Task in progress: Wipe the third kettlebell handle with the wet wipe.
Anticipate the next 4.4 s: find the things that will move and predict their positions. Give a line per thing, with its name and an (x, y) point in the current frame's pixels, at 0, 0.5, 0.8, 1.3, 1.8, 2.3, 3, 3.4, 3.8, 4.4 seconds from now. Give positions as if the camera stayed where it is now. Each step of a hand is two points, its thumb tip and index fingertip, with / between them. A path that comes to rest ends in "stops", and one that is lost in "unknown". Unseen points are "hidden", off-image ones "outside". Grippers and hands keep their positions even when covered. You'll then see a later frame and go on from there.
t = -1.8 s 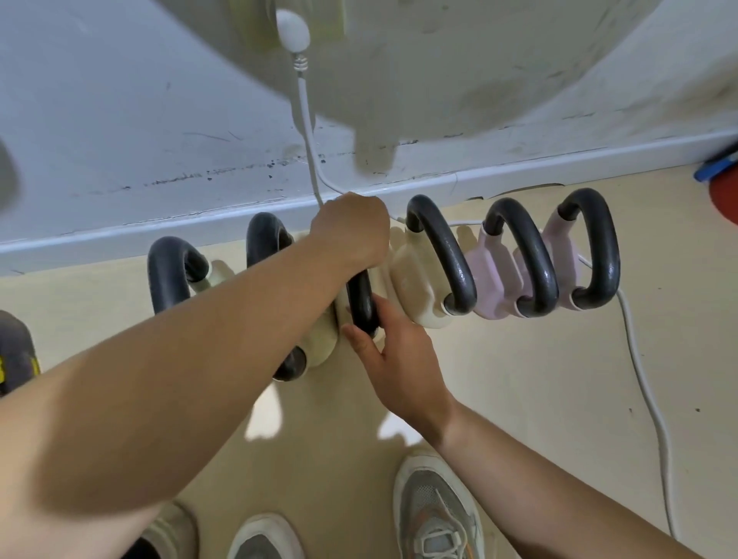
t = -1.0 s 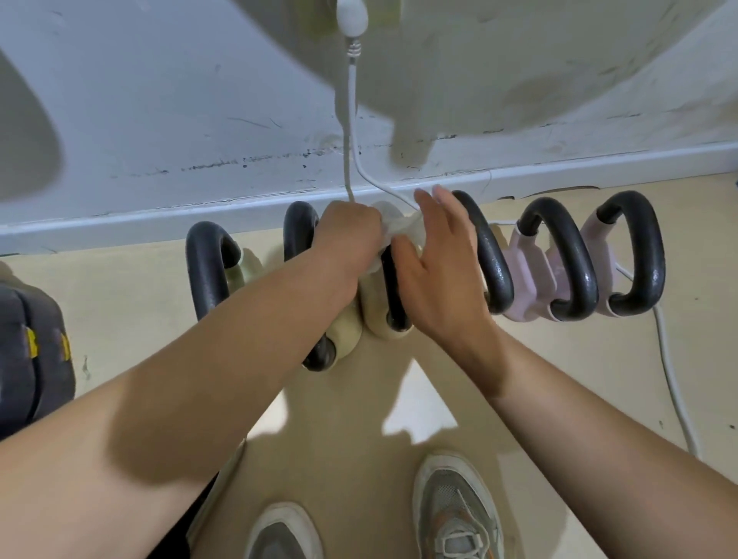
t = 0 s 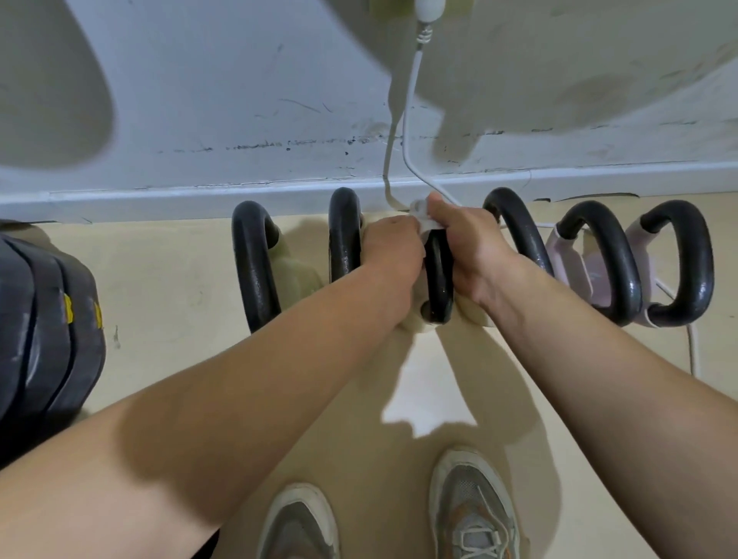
white wet wipe: (424, 217) (431, 215) (433, 209) (436, 196) (429, 209) (441, 203) (426, 205) (438, 192) (441, 195) (438, 185)
left hand: (417, 228)/(435, 233) (417, 240)/(438, 237) (421, 235)/(431, 206) (422, 231)/(438, 235) (422, 222)/(426, 214) (419, 202)/(447, 189) (390, 174)/(409, 179) (431, 172)/(454, 158) (423, 199)/(442, 187) (386, 182)/(402, 178)
right hand: (429, 197)/(411, 224) (448, 219)/(443, 212) (462, 206)/(458, 215) (467, 205)/(461, 183) (444, 196)/(422, 233) (428, 228)/(417, 227) (447, 210)/(428, 197) (448, 206)/(433, 195) (439, 191)/(444, 214) (459, 196)/(469, 197)

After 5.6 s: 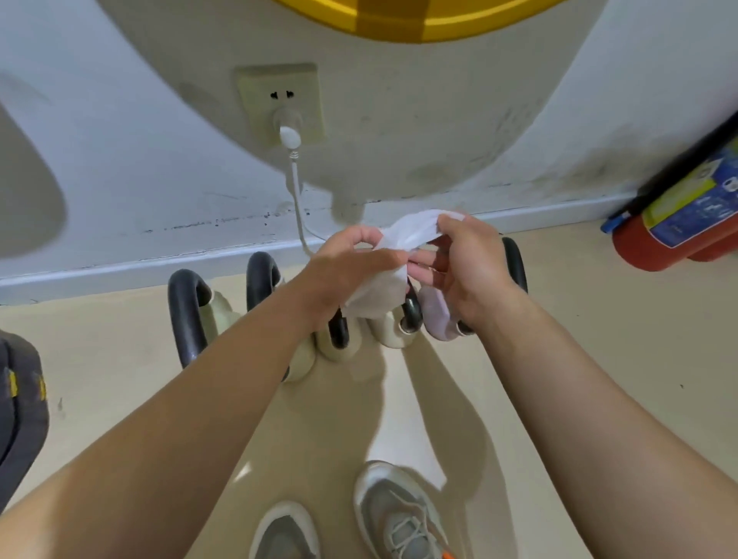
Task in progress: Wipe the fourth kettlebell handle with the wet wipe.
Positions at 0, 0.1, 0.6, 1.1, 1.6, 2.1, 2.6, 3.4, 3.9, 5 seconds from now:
white wet wipe: (392, 263) (406, 270) (402, 271) (402, 297) (392, 277) (415, 269) (384, 261) (396, 293) (395, 296) (394, 275)
left hand: (406, 254)/(393, 251) (419, 243)/(417, 256) (404, 242)/(391, 253) (391, 251)/(392, 230) (360, 247)/(370, 230) (400, 283)/(385, 283) (366, 287)/(376, 273) (359, 287)/(372, 276) (358, 288)/(371, 276) (387, 325)/(395, 310)
right hand: (442, 230)/(422, 221) (457, 237)/(437, 222) (440, 235)/(429, 238) (463, 275)/(456, 245) (415, 273)/(413, 275) (457, 260)/(460, 249) (380, 267)/(387, 282) (376, 312)/(389, 286) (358, 262)/(379, 279) (378, 240)/(389, 260)

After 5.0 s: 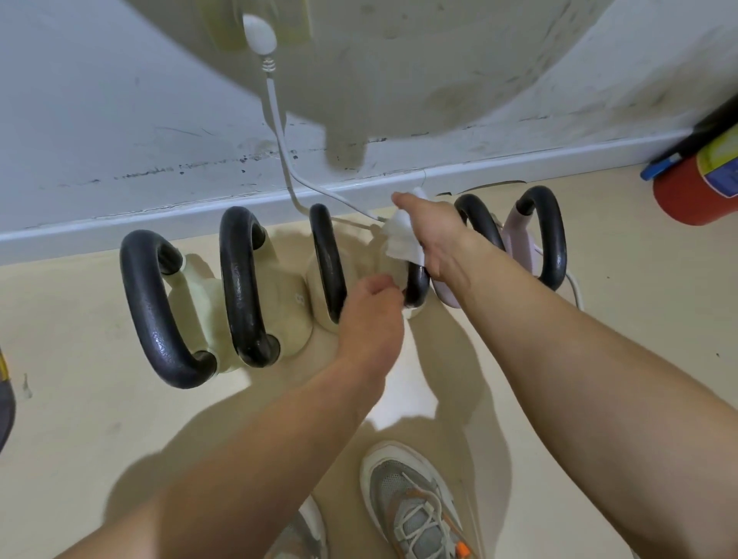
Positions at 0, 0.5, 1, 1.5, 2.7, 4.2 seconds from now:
white wet wipe: (404, 234) (410, 275) (414, 288) (434, 298) (421, 280) (437, 289)
left hand: (398, 298)/(407, 278) (391, 317)/(402, 315) (416, 331)/(418, 321) (452, 316)/(450, 288) (445, 278)/(456, 280) (449, 276)/(426, 282)
right hand: (384, 190)/(397, 215) (399, 269)/(410, 268) (394, 269)/(403, 275) (443, 328)/(423, 297) (440, 311)/(443, 268) (457, 317)/(449, 307)

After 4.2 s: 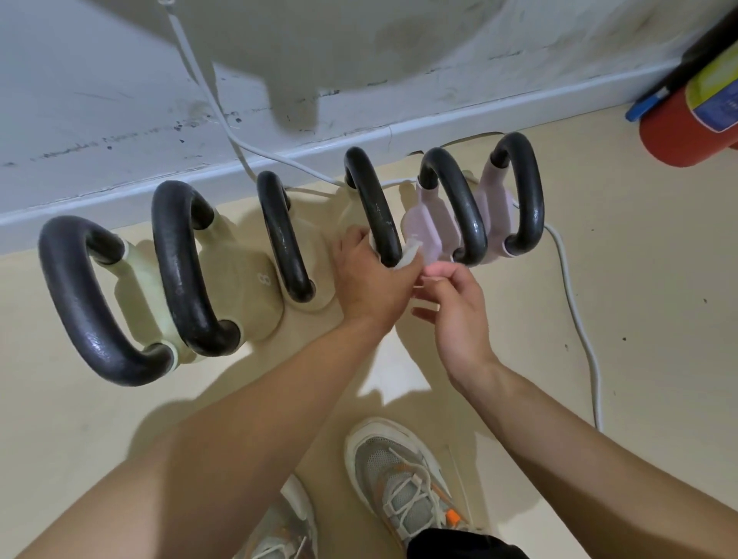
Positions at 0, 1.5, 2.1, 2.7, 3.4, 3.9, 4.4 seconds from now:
white wet wipe: (406, 256) (369, 209) (396, 218) (365, 178) (357, 144) (359, 153) (351, 149)
left hand: (419, 240)/(393, 249) (346, 205)/(364, 197) (357, 208)/(370, 187) (351, 173)/(372, 154) (332, 96)/(373, 163) (343, 160)/(359, 178) (346, 171)/(349, 153)
right hand: (430, 285)/(421, 275) (356, 217)/(364, 226) (402, 241)/(396, 197) (369, 215)/(351, 174) (399, 110)/(345, 138) (417, 136)/(370, 168) (407, 137)/(363, 176)

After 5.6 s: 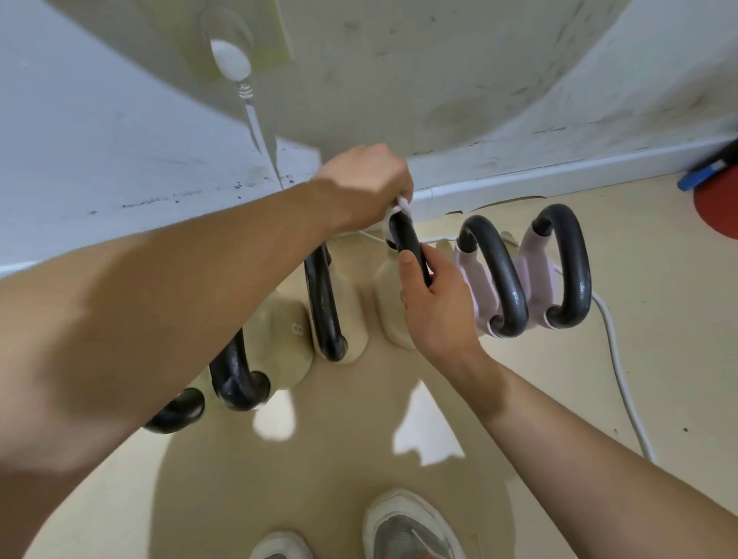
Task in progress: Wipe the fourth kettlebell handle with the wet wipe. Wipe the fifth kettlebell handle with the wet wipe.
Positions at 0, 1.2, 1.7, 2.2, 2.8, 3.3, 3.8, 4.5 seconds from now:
white wet wipe: (399, 211) (385, 212) (391, 216) (388, 223) (396, 236) (470, 272) (474, 298) (516, 277)
left hand: (372, 192)/(393, 200) (367, 186)/(388, 195) (366, 194)/(381, 201) (366, 199)/(381, 202) (368, 243)/(376, 237) (485, 308)/(450, 223) (474, 252)/(480, 284) (475, 266)/(479, 254)
right hand: (408, 252)/(409, 280) (407, 254)/(407, 284) (408, 254)/(408, 284) (405, 255)/(404, 284) (410, 248)/(409, 232) (491, 271)/(462, 262) (524, 273)/(498, 276) (570, 265)/(586, 235)

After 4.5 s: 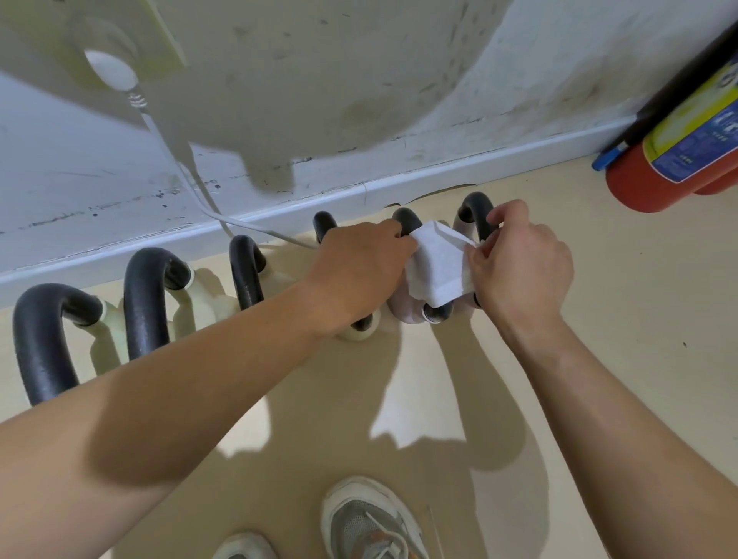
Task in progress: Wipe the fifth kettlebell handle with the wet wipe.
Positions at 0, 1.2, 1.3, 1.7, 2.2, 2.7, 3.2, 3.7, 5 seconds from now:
white wet wipe: (439, 264) (418, 250) (422, 260) (405, 260) (431, 272) (437, 286) (441, 315) (445, 303) (450, 299)
left hand: (400, 257)/(405, 245) (364, 216)/(373, 205) (367, 214)/(372, 218) (364, 215)/(365, 238) (391, 243)/(426, 215) (413, 271)/(424, 256) (447, 322)/(440, 299) (441, 318)/(438, 287) (473, 283)/(457, 288)
right hand: (486, 248)/(499, 219) (413, 258)/(423, 260) (408, 256)/(420, 265) (381, 230)/(392, 245) (408, 262)/(426, 274) (411, 281)/(424, 282) (425, 327)/(413, 329) (452, 357)/(471, 296) (471, 353)/(459, 333)

